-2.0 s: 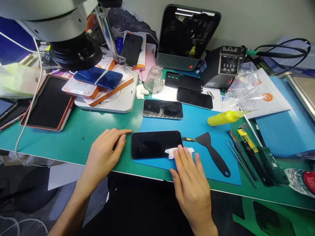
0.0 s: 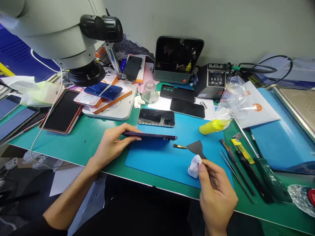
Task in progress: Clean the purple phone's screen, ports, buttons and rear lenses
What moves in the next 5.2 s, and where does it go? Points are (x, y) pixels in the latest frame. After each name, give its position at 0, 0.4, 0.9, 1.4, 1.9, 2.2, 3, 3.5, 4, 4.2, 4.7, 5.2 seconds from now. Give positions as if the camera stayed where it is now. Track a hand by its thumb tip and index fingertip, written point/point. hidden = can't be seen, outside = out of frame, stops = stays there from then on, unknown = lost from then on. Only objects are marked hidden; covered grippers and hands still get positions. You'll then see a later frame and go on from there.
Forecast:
purple phone: (150, 136) (151, 150) (149, 148) (148, 147) (146, 149) (149, 148) (150, 162) (148, 157) (151, 160) (150, 160) (148, 162) (145, 175)
white cleaning wipe: (194, 167) (192, 157) (168, 147) (167, 147) (132, 148) (176, 148) (164, 171) hidden hidden hidden hidden (198, 170)
left hand: (140, 135)/(140, 134) (141, 148)/(143, 148) (139, 147)/(144, 145) (140, 146)/(144, 145) (136, 147)/(137, 152) (141, 146)/(144, 145) (149, 163)/(156, 150) (150, 155)/(151, 138) (154, 158)/(156, 140) (153, 159)/(155, 140) (150, 159)/(156, 145) (147, 159)/(165, 157)
right hand: (198, 164)/(198, 159) (193, 160)/(194, 157) (172, 156)/(167, 145) (173, 159)/(167, 147) (143, 156)/(137, 145) (189, 156)/(178, 146) (166, 158)/(165, 137) (162, 162)/(165, 139) (167, 167)/(171, 143) (167, 168)/(171, 143) (165, 173)/(168, 149) (178, 166)/(179, 152)

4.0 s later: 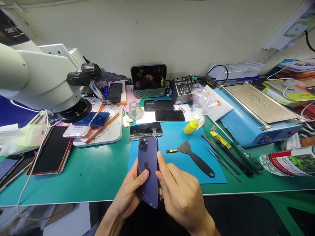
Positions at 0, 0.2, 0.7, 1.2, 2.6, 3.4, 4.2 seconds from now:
purple phone: (148, 171) (147, 172) (146, 174) (145, 187) (144, 167) (145, 167) (146, 168)
white cleaning wipe: hidden hidden hidden (181, 164) (163, 161) (172, 160) (202, 172)
left hand: (150, 168)/(149, 151) (149, 169)/(148, 152) (146, 171)/(150, 156) (143, 171)/(158, 164) (141, 167)/(137, 167) (140, 168)/(138, 167) (140, 172)/(137, 169)
right hand: (160, 172)/(157, 151) (160, 173)/(157, 151) (160, 177)/(156, 156) (166, 168)/(165, 156) (172, 172)/(165, 166) (178, 171)/(170, 168) (194, 166)/(196, 160)

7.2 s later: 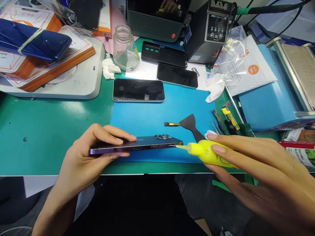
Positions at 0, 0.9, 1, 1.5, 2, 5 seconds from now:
long dark-handled brush: (220, 123) (220, 123) (220, 123) (220, 123) (262, 130) hidden
left hand: (128, 148)/(118, 146) (123, 143)/(118, 145) (124, 144)/(119, 146) (126, 144)/(118, 146) (125, 141)/(120, 145) (127, 147)/(118, 147)

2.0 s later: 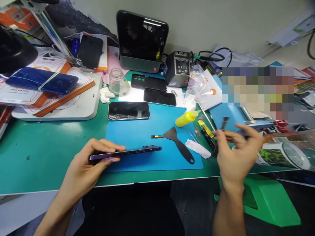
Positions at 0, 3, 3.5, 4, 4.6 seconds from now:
long dark-handled brush: (220, 136) hidden hidden hidden (187, 180)

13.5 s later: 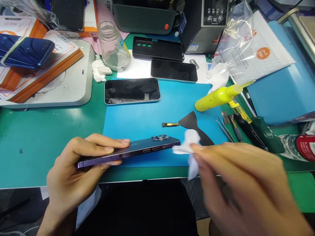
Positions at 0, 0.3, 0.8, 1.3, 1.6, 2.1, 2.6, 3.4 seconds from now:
white cleaning wipe: (190, 150) (154, 145) (151, 148) (197, 146) (193, 149) (183, 148) (138, 153) (229, 141)
right hand: (200, 156)/(196, 146) (164, 156)/(156, 149) (166, 159)/(158, 147) (203, 149)/(202, 142) (198, 152)/(198, 145) (186, 153)/(180, 143) (149, 165)/(134, 156) (262, 144)/(256, 137)

